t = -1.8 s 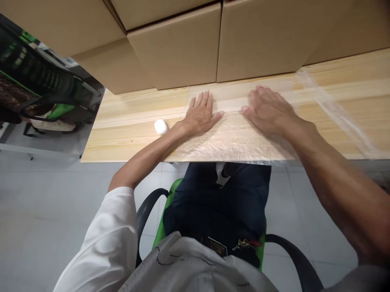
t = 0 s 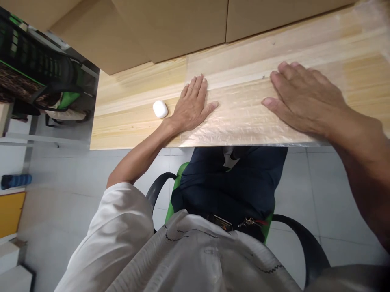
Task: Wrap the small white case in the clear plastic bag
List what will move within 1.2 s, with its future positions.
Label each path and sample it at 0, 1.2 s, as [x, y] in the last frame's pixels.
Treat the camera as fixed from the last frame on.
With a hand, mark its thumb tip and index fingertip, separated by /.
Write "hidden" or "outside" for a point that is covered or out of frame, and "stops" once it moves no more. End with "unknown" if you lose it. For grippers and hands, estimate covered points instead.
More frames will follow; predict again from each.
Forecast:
clear plastic bag: [256, 101] [256, 90]
right hand: [263, 101]/[268, 76] [294, 82]/[306, 52]

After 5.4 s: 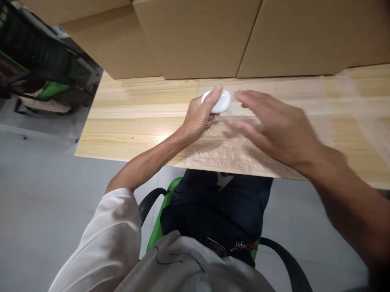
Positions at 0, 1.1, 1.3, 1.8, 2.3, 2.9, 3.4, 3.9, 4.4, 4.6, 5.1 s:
small white earbud case: [217, 101] [232, 108] [233, 107] [233, 111] [229, 116] [233, 116] [220, 118] [213, 117] [212, 118] [212, 119] [208, 123]
left hand: [220, 77]/[216, 106] [223, 86]/[221, 112] [223, 88]/[222, 113] [239, 94]/[227, 113] [236, 98]/[225, 115] [225, 87]/[223, 111] [160, 53]/[187, 81] [162, 47]/[184, 79] [167, 54]/[185, 80] [170, 53]/[187, 81] [180, 55]/[192, 84]
right hand: [239, 124]/[233, 96] [226, 115]/[224, 107] [228, 110]/[222, 109] [227, 118]/[223, 109] [227, 121]/[221, 111] [229, 123]/[226, 113] [217, 123]/[220, 117] [210, 124]/[214, 112] [215, 118]/[216, 110] [211, 127]/[208, 117] [210, 132]/[201, 122]

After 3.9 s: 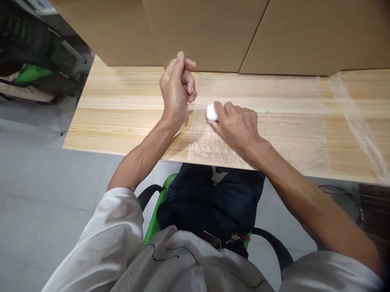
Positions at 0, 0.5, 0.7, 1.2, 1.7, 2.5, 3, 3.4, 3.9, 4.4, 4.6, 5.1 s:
small white earbud case: [213, 112] [212, 113] [212, 114] [209, 118] [210, 124] [206, 132] [206, 130] [207, 129] [207, 129] [203, 124] stops
left hand: [166, 30]/[186, 69] [170, 40]/[187, 71] [174, 38]/[189, 72] [184, 41]/[195, 75] [190, 46]/[198, 77] [195, 49]/[203, 84] [193, 47]/[200, 84] [168, 59]/[176, 96] [185, 119]/[182, 129] [199, 149]/[200, 134] [199, 147]/[199, 134] [196, 144]/[197, 138]
right hand: [210, 119]/[214, 108] [216, 113]/[216, 105] [211, 122]/[208, 112] [210, 127]/[201, 117] [213, 130]/[198, 122] [209, 141]/[195, 123] [203, 142]/[197, 119] [211, 144]/[212, 115] [215, 133]/[213, 112] [207, 128]/[202, 113] stops

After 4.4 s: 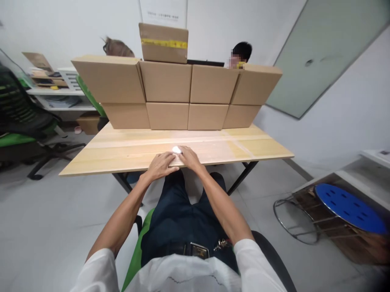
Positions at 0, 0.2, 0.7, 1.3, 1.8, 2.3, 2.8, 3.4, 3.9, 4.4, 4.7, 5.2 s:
left hand: [177, 167]/[176, 159] [176, 166]/[175, 159] [175, 163]/[175, 162] [177, 166]/[175, 163] [176, 164]/[176, 165] [174, 163]/[174, 166] [174, 162]/[173, 166] [184, 170]/[184, 175] [178, 166]/[180, 164] [178, 163]/[179, 165] [178, 164]/[179, 166] [181, 166]/[183, 168]
right hand: [180, 154]/[176, 147] [179, 154]/[175, 148] [178, 154]/[175, 148] [179, 154]/[175, 148] [179, 155]/[175, 149] [178, 155]/[175, 150] [179, 155]/[175, 149] [182, 158]/[180, 154] [180, 157]/[182, 154] stops

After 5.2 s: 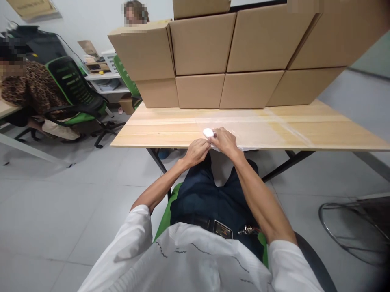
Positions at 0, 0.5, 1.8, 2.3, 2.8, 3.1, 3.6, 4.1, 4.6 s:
left hand: [208, 147]/[210, 149] [210, 148]/[211, 152] [198, 142]/[202, 139] [203, 147]/[205, 135] [202, 139]/[204, 137] [201, 142]/[204, 140] [201, 140]/[204, 140] [201, 138]/[204, 138] [204, 136]/[207, 136]
right hand: [210, 137]/[211, 135] [209, 136]/[211, 132] [210, 136]/[205, 127] [207, 138]/[205, 127] [206, 137]/[204, 128] [208, 136]/[205, 127] stops

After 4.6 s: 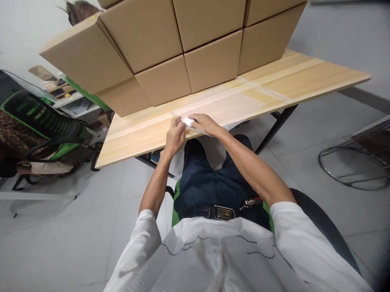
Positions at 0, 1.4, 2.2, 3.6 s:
small white earbud case: [188, 122] [197, 124] [198, 127] [198, 129]
left hand: [184, 128]/[187, 127] [198, 120]/[197, 121] [205, 113]/[195, 118] [211, 111]/[200, 117]
right hand: [192, 124]/[186, 119] [196, 113]/[196, 108] [209, 132]/[201, 133] [195, 132]/[193, 128]

